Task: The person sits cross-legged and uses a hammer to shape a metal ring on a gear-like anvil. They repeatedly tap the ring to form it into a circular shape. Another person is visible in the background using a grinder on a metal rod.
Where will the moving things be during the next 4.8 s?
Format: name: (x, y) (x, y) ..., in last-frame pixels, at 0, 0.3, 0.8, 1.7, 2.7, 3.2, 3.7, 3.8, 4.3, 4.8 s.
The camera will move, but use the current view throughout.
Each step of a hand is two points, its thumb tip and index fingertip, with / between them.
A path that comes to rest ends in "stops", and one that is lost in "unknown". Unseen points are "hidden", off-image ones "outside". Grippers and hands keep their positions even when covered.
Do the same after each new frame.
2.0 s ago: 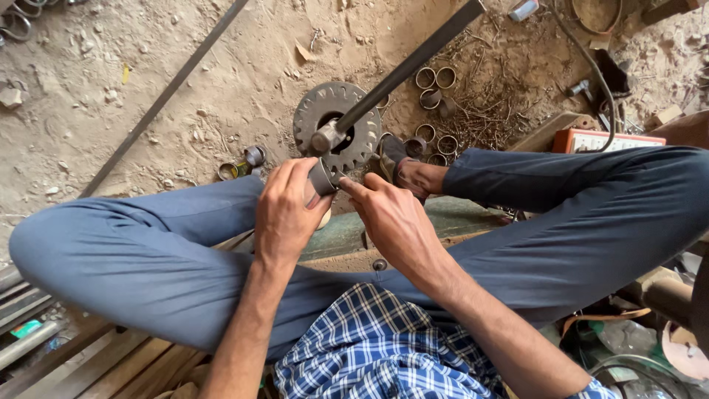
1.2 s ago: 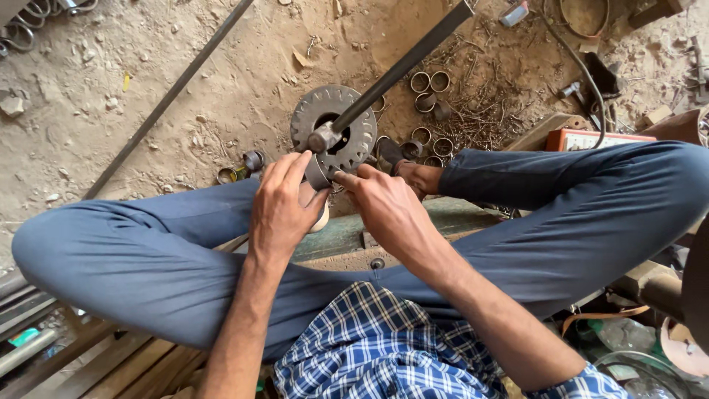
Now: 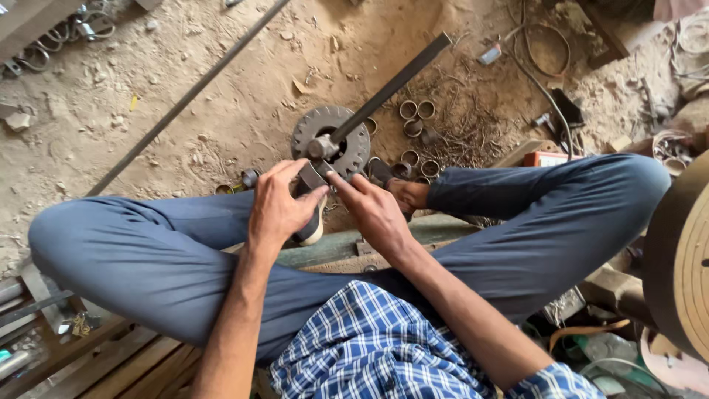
flat dark metal hand tool: (327, 171) (371, 184) (372, 183) (346, 185) (324, 170) (315, 164) (321, 169) (321, 169) (320, 166) (321, 172)
left hand: (327, 189)/(306, 160) (321, 196)/(303, 160) (320, 197)/(301, 161) (330, 200)/(318, 161) (301, 176)/(299, 172) (289, 169)/(300, 169) (298, 173)/(299, 172) (299, 175)/(299, 171) (295, 172)/(302, 172) (300, 176)/(302, 172)
right hand: (349, 204)/(331, 172) (365, 192)/(362, 169) (367, 187)/(367, 170) (343, 194)/(339, 175) (341, 189)/(331, 170) (338, 191)/(322, 161) (339, 190)/(328, 168) (341, 192)/(328, 167) (337, 193)/(327, 166) (335, 195)/(328, 173)

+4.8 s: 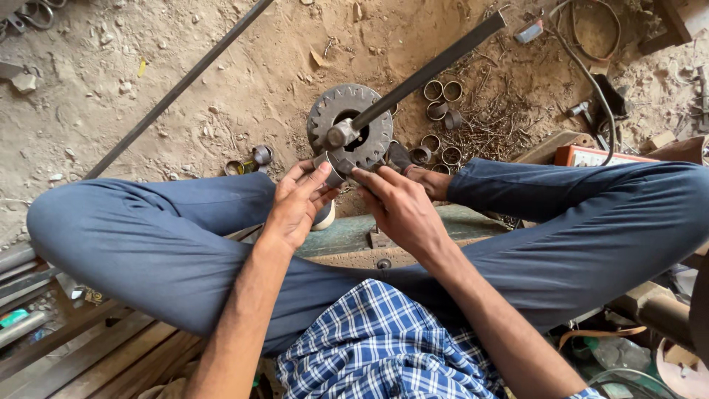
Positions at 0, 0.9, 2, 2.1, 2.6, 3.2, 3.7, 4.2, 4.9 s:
flat dark metal hand tool: (347, 167) (345, 170) (342, 162) (343, 161) (395, 197) (381, 197) (356, 192) (349, 170) (346, 168)
left hand: (323, 168)/(324, 164) (324, 167)/(321, 161) (328, 166)/(328, 170) (327, 166)/(331, 170) (333, 180)/(320, 156) (349, 188)/(328, 156) (341, 180)/(334, 156) (343, 175)/(331, 151) (344, 180)/(330, 148)
right hand: (361, 193)/(355, 168) (373, 195)/(354, 170) (375, 195)/(351, 159) (369, 198)/(351, 163) (382, 200)/(378, 181) (372, 201)/(369, 180) (356, 196)/(351, 179) (368, 197)/(355, 169) (367, 202)/(355, 169)

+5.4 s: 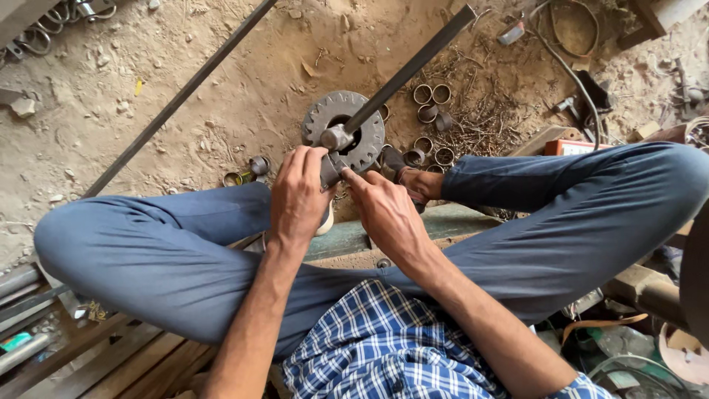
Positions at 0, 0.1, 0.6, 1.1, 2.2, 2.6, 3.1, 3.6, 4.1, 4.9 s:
right hand: (354, 190)/(344, 165) (355, 192)/(344, 166) (358, 194)/(345, 163) (363, 201)/(344, 165) (363, 198)/(344, 160) (350, 190)/(344, 165) (365, 204)/(340, 163) (357, 192)/(341, 168) (352, 198)/(340, 168) (370, 192)/(345, 155)

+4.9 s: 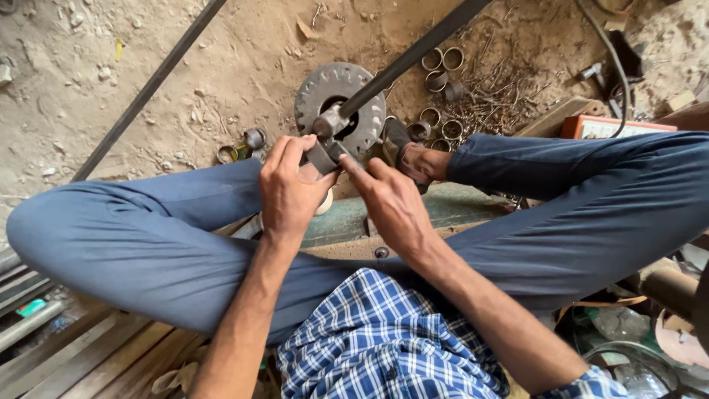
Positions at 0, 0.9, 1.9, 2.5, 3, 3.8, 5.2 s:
wide metal ring: (322, 157) (321, 164) (322, 168) (316, 166) (326, 197) (368, 204) (365, 196)
flat dark metal hand tool: (338, 152) (337, 161) (337, 163) (340, 164) (402, 182) (411, 187) (402, 177)
left hand: (336, 169)/(312, 143) (336, 180)/(314, 147) (339, 180)/(314, 151) (333, 178)/(308, 146) (340, 211)/(325, 177) (359, 212)/(368, 193) (358, 203)/(367, 181)
right hand: (372, 190)/(347, 152) (371, 198)/(344, 161) (370, 195)/(342, 161) (364, 187)/(344, 162) (396, 198)/(396, 170) (385, 197)/(388, 189) (380, 188)/(381, 185)

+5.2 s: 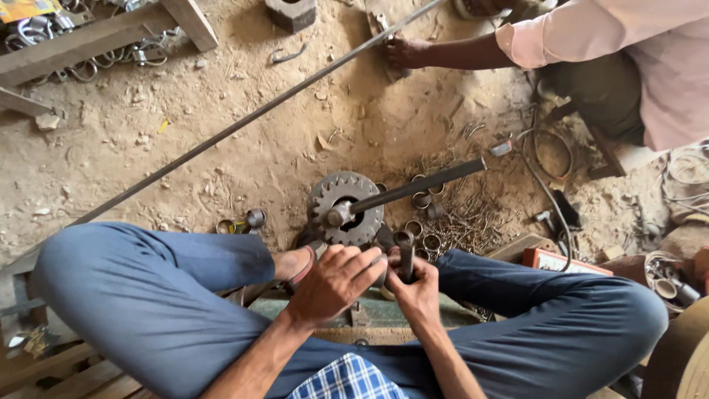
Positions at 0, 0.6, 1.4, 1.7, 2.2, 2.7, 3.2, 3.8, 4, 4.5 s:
wide metal ring: (378, 272) (385, 276) (374, 271) (384, 281) (366, 263) (376, 273) (373, 266) (376, 266) (377, 263) (381, 274)
flat dark metal hand tool: (405, 260) (402, 263) (413, 265) (407, 265) (422, 263) (412, 270) (415, 279) (420, 271) stops
left hand: (368, 276)/(383, 258) (371, 283)/(386, 265) (372, 289)/(380, 255) (373, 284)/(387, 266) (373, 274)/(369, 242) (377, 292)/(380, 255) (387, 290)/(374, 252) (387, 287)/(379, 247) (384, 285)/(380, 244) (378, 293)/(387, 256)
right hand: (384, 266)/(385, 264) (390, 272)/(385, 269) (386, 270)/(388, 273) (386, 270)/(391, 274) (403, 266)/(400, 268) (386, 276)/(387, 265) (392, 283)/(388, 284) (396, 275)/(392, 278) (402, 272)/(390, 273) (403, 269)/(391, 268)

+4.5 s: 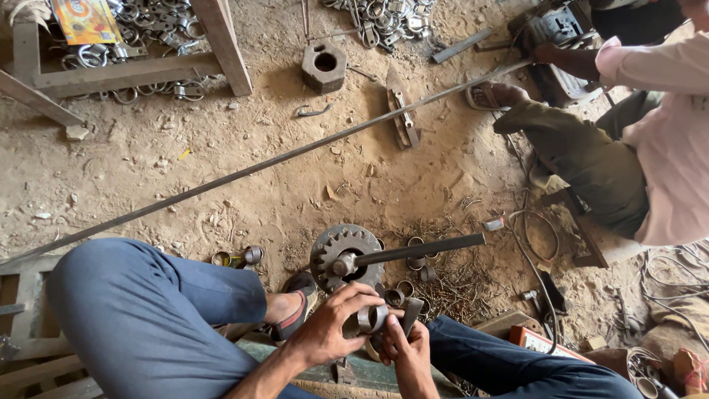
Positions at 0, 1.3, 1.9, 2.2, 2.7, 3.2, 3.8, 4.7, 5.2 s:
wide metal ring: (372, 318) (375, 310) (373, 311) (372, 310) (370, 304) (374, 308) (375, 304) (385, 298) (382, 295)
flat dark metal hand tool: (410, 317) (415, 316) (410, 320) (408, 319) (406, 322) (408, 320) (405, 316) (423, 307) (420, 303)
left hand: (366, 338)/(380, 301) (374, 333)/(376, 292) (371, 333)/(373, 296) (372, 331)/(372, 293) (372, 324)/(369, 287) (376, 328)/(371, 294) (372, 321)/(375, 286) (382, 318)/(392, 274) (379, 315)/(392, 274)
right hand: (391, 316)/(380, 314) (392, 317)/(384, 319) (387, 321)/(381, 324) (386, 324)/(380, 321) (381, 326)/(376, 325) (381, 325)/(381, 328) (384, 317)/(380, 315) (405, 305)/(395, 309) (395, 303)/(389, 304)

